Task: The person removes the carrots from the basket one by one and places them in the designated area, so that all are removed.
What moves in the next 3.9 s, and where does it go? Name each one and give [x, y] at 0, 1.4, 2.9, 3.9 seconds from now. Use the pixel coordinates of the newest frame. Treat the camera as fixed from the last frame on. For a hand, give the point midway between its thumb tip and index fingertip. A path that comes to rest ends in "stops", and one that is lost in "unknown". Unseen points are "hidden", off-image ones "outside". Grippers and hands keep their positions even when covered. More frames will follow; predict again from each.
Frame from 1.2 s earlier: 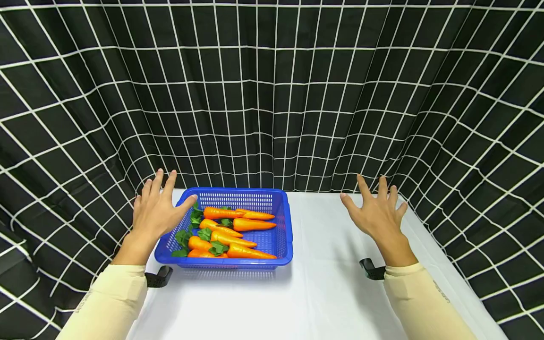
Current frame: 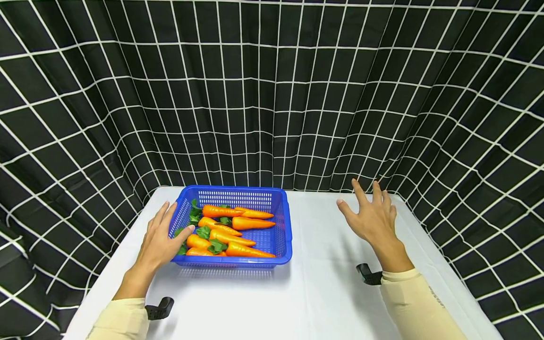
left hand: [188, 214] [180, 235] stops
right hand: [353, 189] [347, 195] [332, 187] [291, 185]

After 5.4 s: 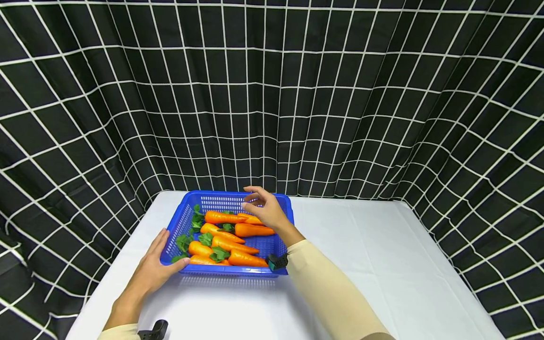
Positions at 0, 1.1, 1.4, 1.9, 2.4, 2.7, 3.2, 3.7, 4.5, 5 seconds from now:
orange carrot with green leaves: [252, 230] [252, 230] [246, 231] [246, 231] [252, 239] [252, 241] [251, 239] [250, 231] [255, 213] [271, 213]
right hand: [248, 197] [242, 226] [243, 229] [245, 231] [247, 235] [248, 237] [247, 234] [245, 220] [256, 199] [276, 196]

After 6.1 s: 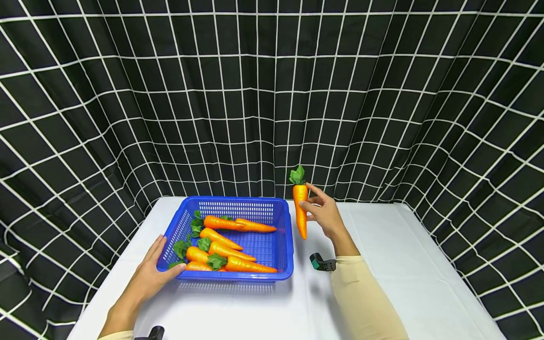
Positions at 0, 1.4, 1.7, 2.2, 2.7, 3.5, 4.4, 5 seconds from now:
orange carrot with green leaves: [301, 208] [300, 218] [301, 220] [296, 229] [300, 229] [299, 229] [295, 226] [295, 226]
right hand: [309, 194] [308, 207] [308, 210] [311, 217] [307, 217] [311, 217] [313, 179] [305, 161]

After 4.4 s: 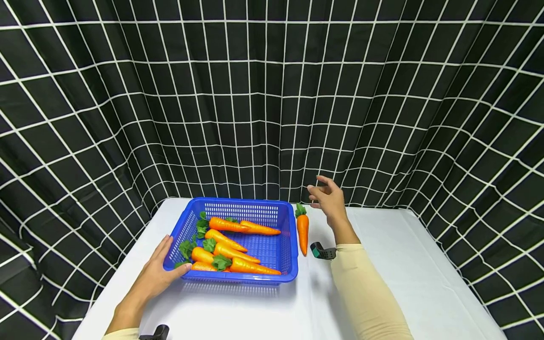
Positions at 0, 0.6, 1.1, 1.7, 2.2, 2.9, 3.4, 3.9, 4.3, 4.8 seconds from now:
right hand: [318, 182] [311, 164] [295, 161] [275, 169] [266, 180] [259, 190] [256, 200] [254, 209] [255, 215] [253, 218]

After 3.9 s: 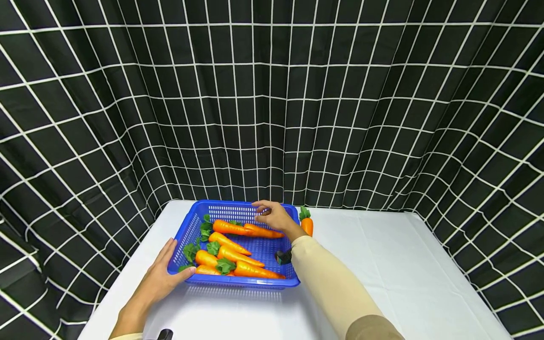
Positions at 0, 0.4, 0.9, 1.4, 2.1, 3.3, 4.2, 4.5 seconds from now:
orange carrot with green leaves: [261, 231] [261, 231] [261, 232] [258, 236] [256, 242] [252, 229] [252, 223] [255, 223]
right hand: [258, 212] [259, 217] [258, 221] [254, 229] [252, 238] [250, 219] [253, 210] [258, 208]

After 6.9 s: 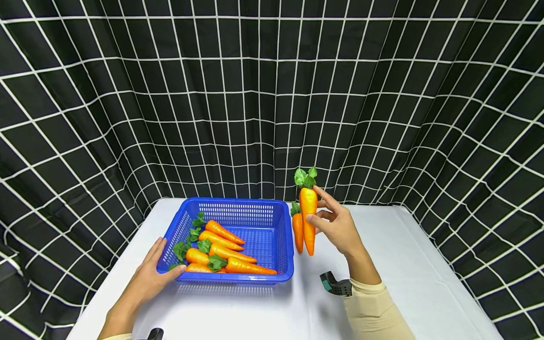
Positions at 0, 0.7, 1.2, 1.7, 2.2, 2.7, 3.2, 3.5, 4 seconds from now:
orange carrot with green leaves: [309, 217] [323, 216] [325, 215] [325, 217] [326, 221] [325, 224] [324, 229] stops
right hand: [316, 201] [330, 201] [332, 202] [332, 205] [334, 211] [333, 213] [331, 219] stops

